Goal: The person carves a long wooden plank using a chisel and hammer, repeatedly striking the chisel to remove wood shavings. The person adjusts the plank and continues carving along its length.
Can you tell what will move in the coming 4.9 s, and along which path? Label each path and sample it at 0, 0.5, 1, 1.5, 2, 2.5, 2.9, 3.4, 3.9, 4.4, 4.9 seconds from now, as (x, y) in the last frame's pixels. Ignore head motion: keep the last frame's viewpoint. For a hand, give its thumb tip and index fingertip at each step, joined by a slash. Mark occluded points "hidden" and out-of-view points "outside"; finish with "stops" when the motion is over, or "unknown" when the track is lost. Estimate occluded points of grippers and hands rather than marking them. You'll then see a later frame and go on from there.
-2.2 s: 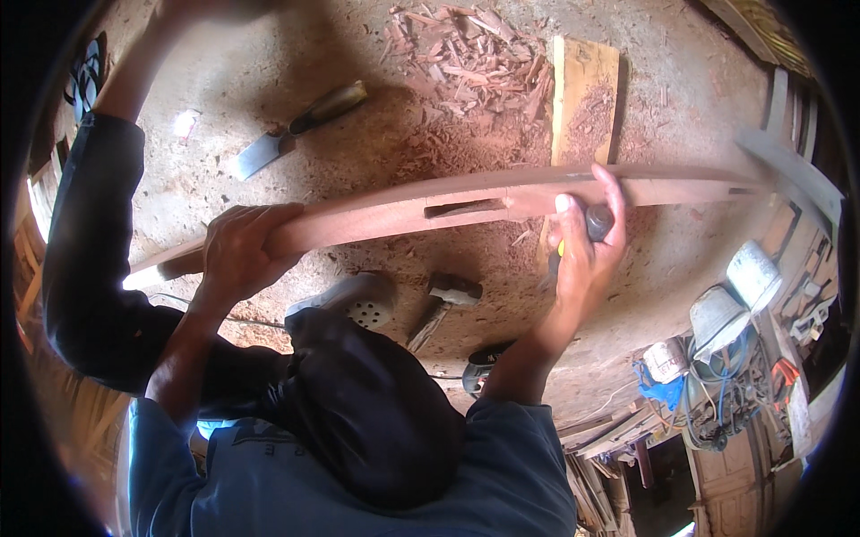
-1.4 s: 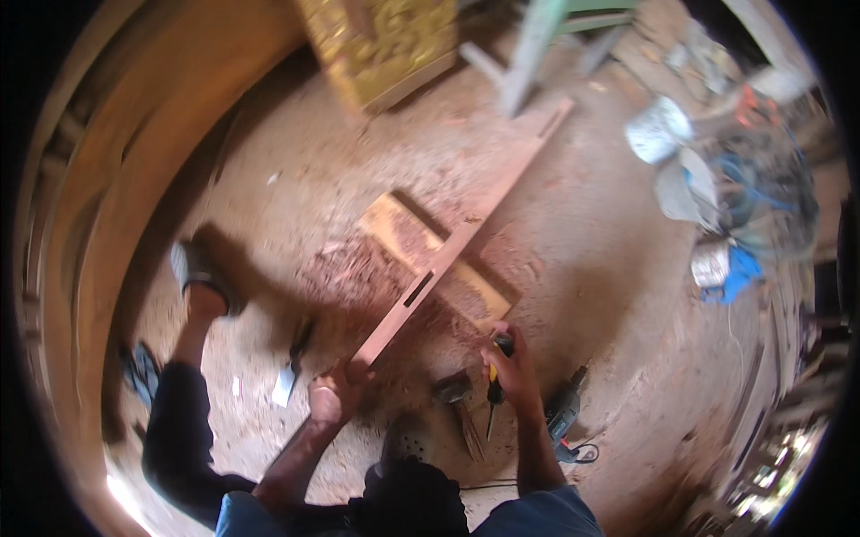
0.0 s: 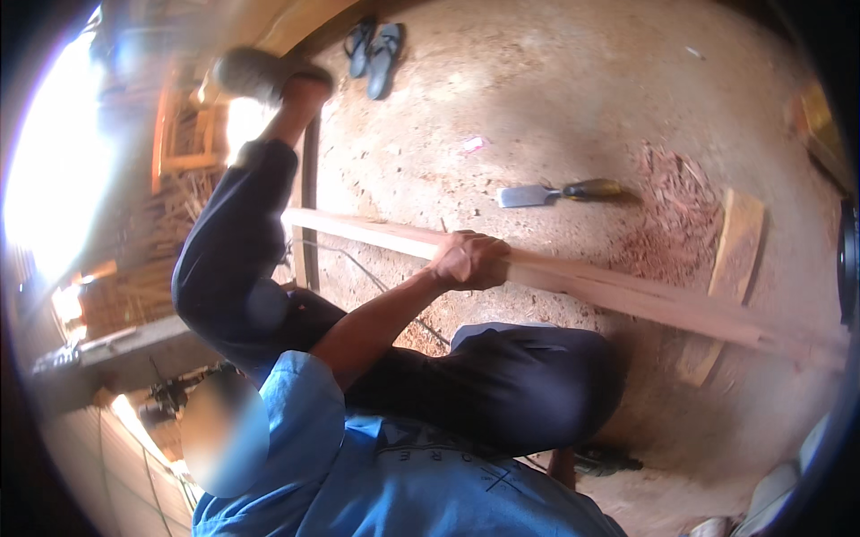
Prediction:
long reddish wooden plank: (544, 271) (506, 265) (451, 243) (446, 241) (450, 243) (447, 241) (443, 241) (428, 230) (430, 231) (393, 207) (383, 208)
left hand: (498, 276)/(504, 252) (518, 278)/(527, 260) (500, 262)/(514, 256) (377, 239)/(385, 220) (377, 234)/(385, 222) (391, 246)/(401, 221) (414, 245)/(419, 234) (430, 249)/(436, 230) (426, 239)/(433, 229) (400, 215)/(402, 210) (368, 211)/(370, 203)
right hand: (585, 379)/(610, 381) (618, 360)/(648, 360) (619, 347)/(653, 351) (599, 377)/(632, 388) (599, 374)/(617, 376) (595, 373)/(608, 372) (605, 365)/(613, 366) (611, 335)/(619, 338) (615, 318)/(623, 324) (616, 285)/(626, 293) (615, 272)/(625, 282)

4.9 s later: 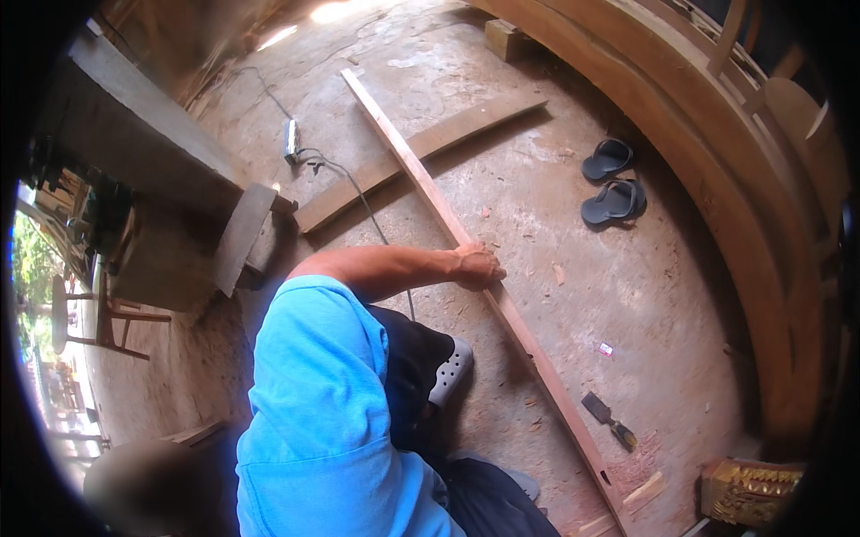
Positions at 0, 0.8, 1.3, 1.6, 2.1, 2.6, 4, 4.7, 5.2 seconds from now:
long reddish wooden plank: (497, 295) (485, 279) (460, 243) (452, 226) (445, 219) (445, 219) (425, 231) (440, 240) (435, 249)
brown wooden support beam: (417, 150) (417, 150) (417, 150) (417, 150) (417, 150) (426, 160) (436, 148) (437, 176) (438, 189)
black power cord: (380, 234) (380, 234) (380, 234) (380, 234) (381, 241) (343, 261) stops
left hand: (483, 281)/(490, 276) (401, 157)/(382, 161) (421, 157)/(388, 150) (424, 160)/(392, 154) (384, 232)/(371, 241) (346, 215)/(356, 226) (452, 239)/(458, 245) (456, 237)/(465, 243) (452, 240)/(458, 244)
right hand: (574, 466)/(571, 474) (596, 501)/(593, 512) (613, 273)/(618, 253) (624, 231)/(631, 217) (490, 153)/(490, 136) (441, 165)/(425, 149) (454, 167)/(440, 153) (454, 175)/(431, 153) (443, 187)/(416, 169)

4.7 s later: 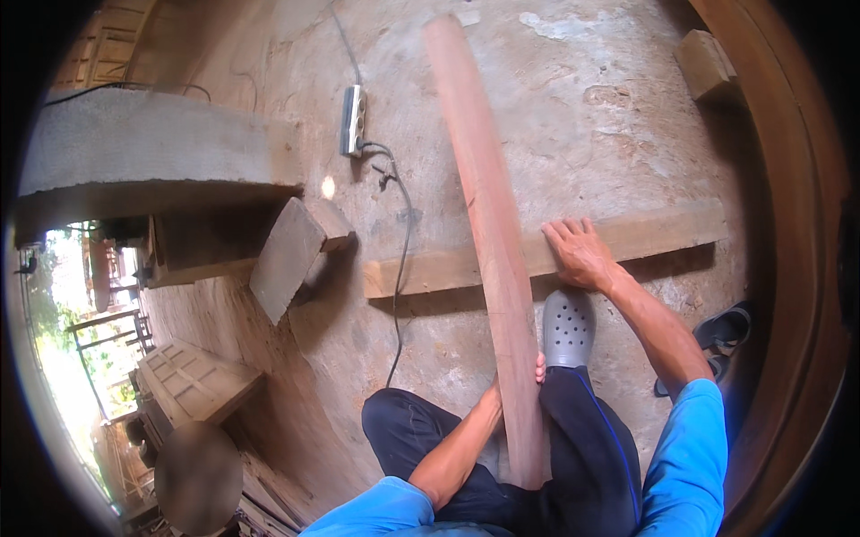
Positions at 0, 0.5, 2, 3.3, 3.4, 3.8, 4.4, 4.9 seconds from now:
long reddish wooden plank: (513, 342) (507, 341) (521, 365) (528, 404) (529, 400) (530, 387) (545, 381) (545, 381)
brown wooden support beam: (544, 251) (541, 253) (512, 238) stops
left hand: (530, 355)/(536, 365) (525, 353)/(529, 361) (493, 330)/(505, 320) (523, 345)/(518, 320) (526, 343)/(518, 315) (525, 326)/(513, 299) (351, 299)/(343, 296) (405, 502)/(413, 508)
right hand: (565, 268)/(548, 226) (545, 274)/(521, 236) (507, 335)/(532, 299) (531, 465)/(539, 449) (528, 466)/(537, 447) (518, 468)/(531, 436) (597, 444)/(606, 427) (629, 277)/(634, 265)

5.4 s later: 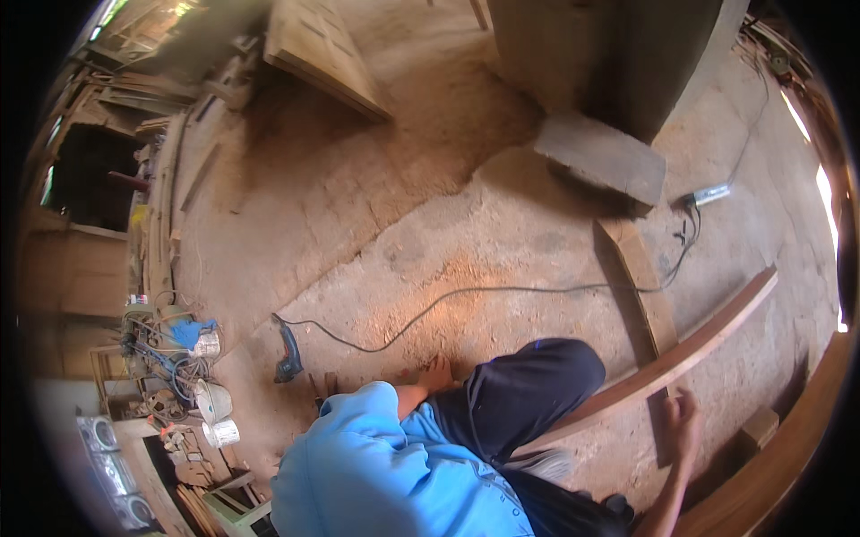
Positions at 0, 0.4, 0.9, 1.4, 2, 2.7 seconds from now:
blue electric drill: (288, 357) (288, 357) (288, 357) (294, 353) (266, 376) (435, 508)
left hand: (463, 385)/(444, 357) (469, 363)/(459, 358) (330, 409)/(322, 407) (298, 346)/(288, 350) (253, 354)/(259, 365) (341, 483)/(371, 492)
right hand: (668, 404)/(676, 392) (596, 442)/(616, 421) (505, 484)/(512, 476) (381, 467)/(392, 470) (296, 435)/(305, 442) (406, 504)/(410, 492)

